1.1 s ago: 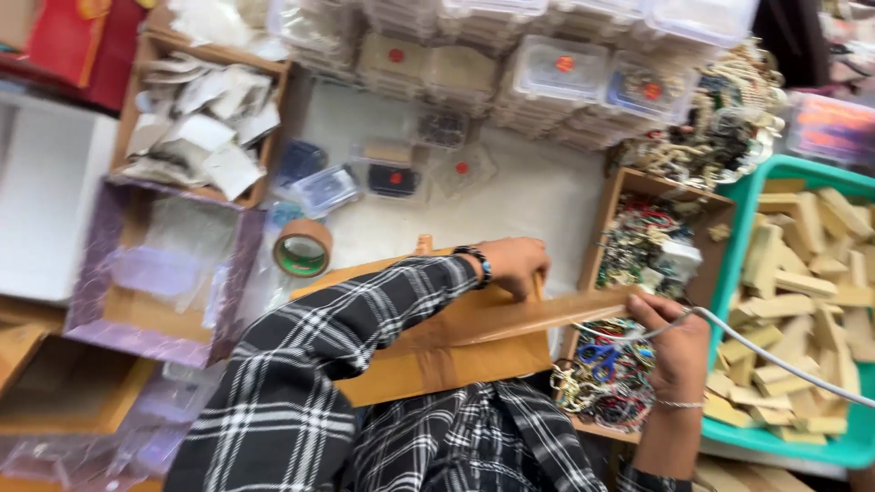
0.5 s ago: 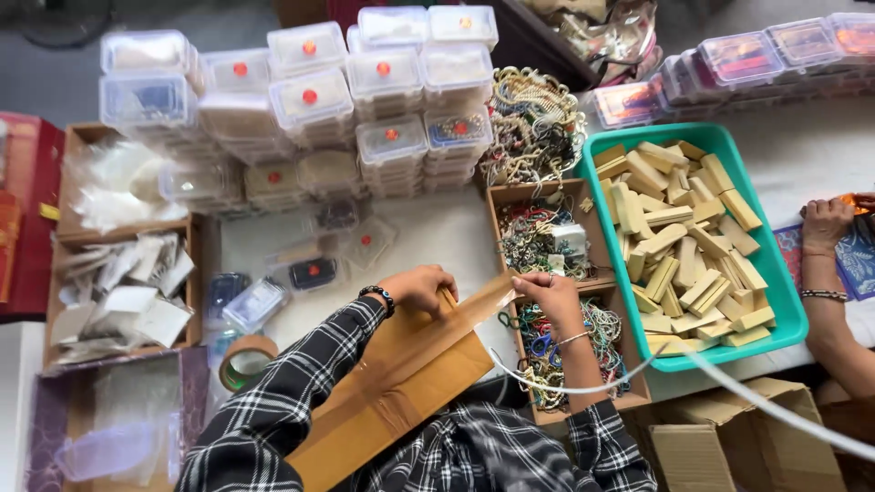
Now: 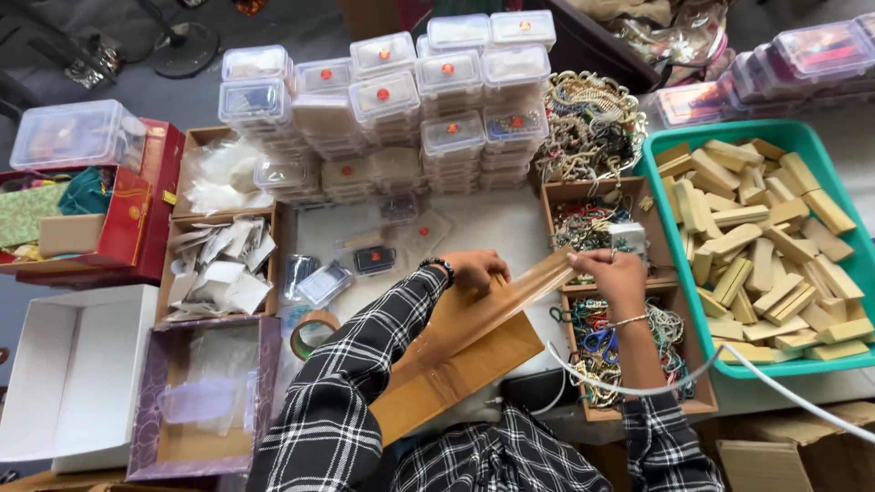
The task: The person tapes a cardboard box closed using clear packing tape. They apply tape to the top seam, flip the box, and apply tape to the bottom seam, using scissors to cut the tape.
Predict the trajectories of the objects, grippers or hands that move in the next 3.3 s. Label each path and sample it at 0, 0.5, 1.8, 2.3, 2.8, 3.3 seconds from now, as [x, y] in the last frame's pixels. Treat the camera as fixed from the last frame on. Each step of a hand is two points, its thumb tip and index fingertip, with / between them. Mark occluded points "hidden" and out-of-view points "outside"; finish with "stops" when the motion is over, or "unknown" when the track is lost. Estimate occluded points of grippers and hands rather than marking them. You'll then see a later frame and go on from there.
brown cardboard box: [440, 355] [426, 355] [461, 317] [471, 319] [442, 351] [449, 340]
strip of packing tape: [489, 312] [505, 304] [519, 294] [498, 305] [452, 335] [457, 327]
left hand: [484, 295]/[508, 281] [500, 302]/[514, 262] [507, 347]/[523, 295] [501, 332]/[520, 296] [493, 338]/[500, 322] [490, 336]/[489, 328]
right hand: [573, 259]/[576, 255] [573, 259]/[578, 255] [557, 281]/[560, 280] [513, 299]/[517, 300] [500, 318]/[503, 318] [504, 317]/[504, 315]

